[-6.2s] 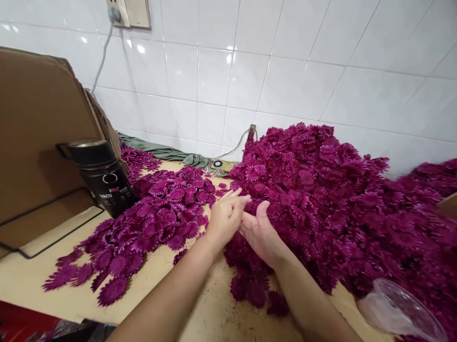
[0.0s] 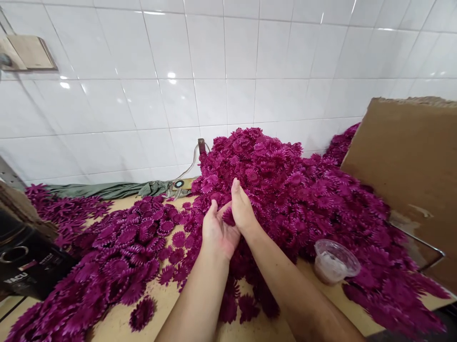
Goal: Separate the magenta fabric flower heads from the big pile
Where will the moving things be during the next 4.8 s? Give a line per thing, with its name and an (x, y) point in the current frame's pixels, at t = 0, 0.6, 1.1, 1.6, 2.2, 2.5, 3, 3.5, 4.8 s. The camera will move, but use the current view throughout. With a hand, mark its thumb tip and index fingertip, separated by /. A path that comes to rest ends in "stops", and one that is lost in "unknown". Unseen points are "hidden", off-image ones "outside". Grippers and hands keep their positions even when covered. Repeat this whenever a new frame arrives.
stack of magenta fabric flower heads: (228, 218) hidden hidden (218, 227) (212, 223) (213, 221) (205, 232) (196, 237) (182, 241)
left hand: (219, 200)/(239, 194) (208, 198)/(225, 189) (208, 203)/(226, 192) (220, 230)/(221, 214) (209, 211)/(207, 234) (215, 224)/(215, 222) (208, 230)/(204, 231) (204, 236)/(197, 238) (192, 235)/(188, 241)
right hand: (237, 176)/(234, 175) (213, 189)/(217, 174) (216, 181)/(219, 175) (223, 185)/(210, 192) (203, 228)/(204, 219) (213, 225)/(206, 215) (209, 228)/(203, 229) (200, 232)/(205, 230) (222, 209)/(225, 219)

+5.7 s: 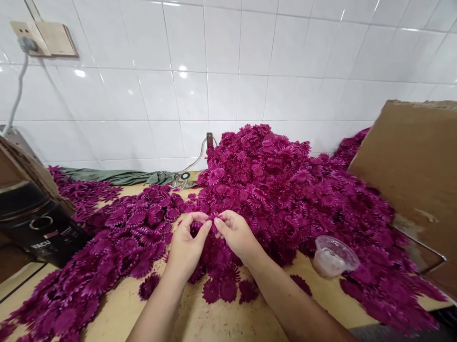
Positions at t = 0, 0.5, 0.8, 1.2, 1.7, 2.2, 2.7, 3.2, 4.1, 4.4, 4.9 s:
stack of magenta fabric flower heads: (200, 228) (198, 229) (203, 226) (193, 214) (199, 224) (191, 232) (195, 232) (187, 232) (197, 231) stops
left hand: (208, 222)/(206, 219) (209, 224)/(212, 223) (212, 225)/(213, 217) (205, 210)/(206, 215) (204, 216)/(198, 232) (202, 226)/(199, 227) (203, 232)/(203, 227) (199, 226)/(193, 233) (205, 229)/(201, 224) (203, 229)/(199, 228) (203, 231)/(200, 223)
right hand: (214, 221)/(216, 224) (208, 215)/(212, 228) (206, 210)/(212, 228) (210, 202)/(213, 217) (199, 226)/(204, 227) (227, 193)/(228, 184) (203, 226)/(197, 232) (225, 191)/(225, 179) (218, 210)/(217, 214) (234, 191)/(240, 178) (226, 207)/(226, 211)

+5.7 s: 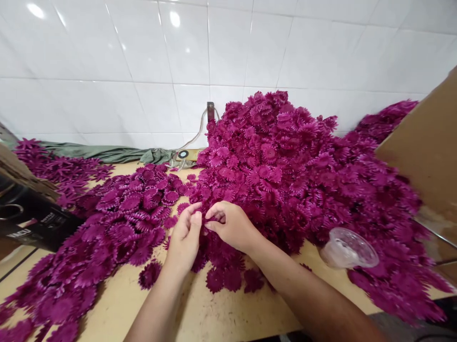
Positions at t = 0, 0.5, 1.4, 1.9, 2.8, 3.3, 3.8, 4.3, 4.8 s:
stack of magenta fabric flower heads: (201, 215) (197, 227) (205, 225) (198, 219) (201, 225) (197, 231) (214, 224) (205, 222) (200, 225)
left hand: (204, 211)/(202, 205) (206, 229)/(197, 213) (217, 225)/(215, 231) (208, 214)/(199, 234) (205, 223)/(203, 239) (207, 224)/(208, 227) (220, 223)/(218, 225) (208, 217)/(200, 234) (212, 219)/(204, 232)
right hand: (209, 224)/(206, 221) (252, 173)/(247, 165) (211, 213)/(214, 223) (213, 204)/(214, 196) (220, 202)/(217, 188) (226, 206)/(224, 221) (227, 200)/(218, 209) (203, 227)/(203, 214) (215, 203)/(216, 207)

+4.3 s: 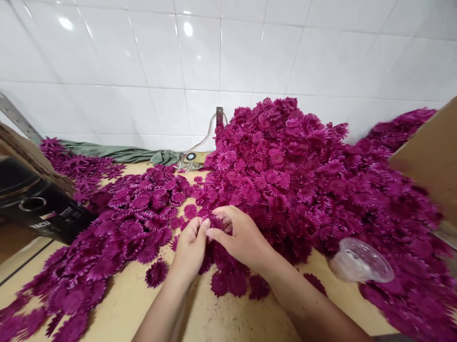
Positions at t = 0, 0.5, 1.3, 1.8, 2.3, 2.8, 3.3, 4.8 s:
stack of magenta fabric flower heads: (212, 224) (207, 227) (210, 228) (211, 216) (199, 213) (203, 212) (204, 212) (200, 212)
left hand: (216, 219)/(206, 236) (220, 222)/(211, 234) (213, 229)/(206, 230) (214, 211)/(219, 210) (209, 205)/(208, 210) (214, 208)/(208, 215) (215, 212)/(207, 203) (211, 213)/(204, 205)
right hand: (210, 229)/(210, 216) (222, 205)/(223, 209) (234, 195)/(237, 192) (225, 185)/(231, 212) (237, 172)/(230, 188) (203, 213)/(203, 207) (216, 204)/(210, 208) (205, 215)/(210, 212)

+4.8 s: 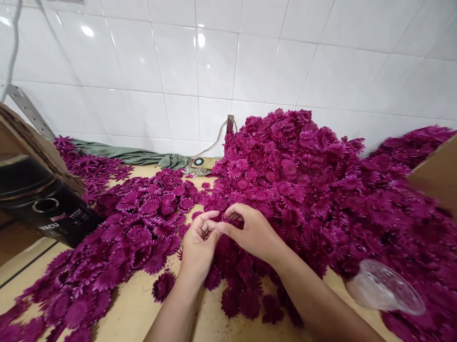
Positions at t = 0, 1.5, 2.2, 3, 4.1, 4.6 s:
stack of magenta fabric flower heads: (215, 223) (227, 228) (197, 201) hidden hidden hidden
magenta fabric flower head: hidden hidden hidden (247, 201) (226, 224) (230, 233)
left hand: (227, 224)/(218, 215) (239, 229)/(230, 220) (203, 198)/(193, 198) (243, 214)/(230, 230) (233, 220)/(224, 239) (239, 229)/(235, 239)
right hand: (220, 226)/(224, 223) (229, 217)/(240, 224) (227, 232)/(227, 234) (241, 210)/(245, 198) (237, 214)/(232, 210) (231, 230)/(229, 229)

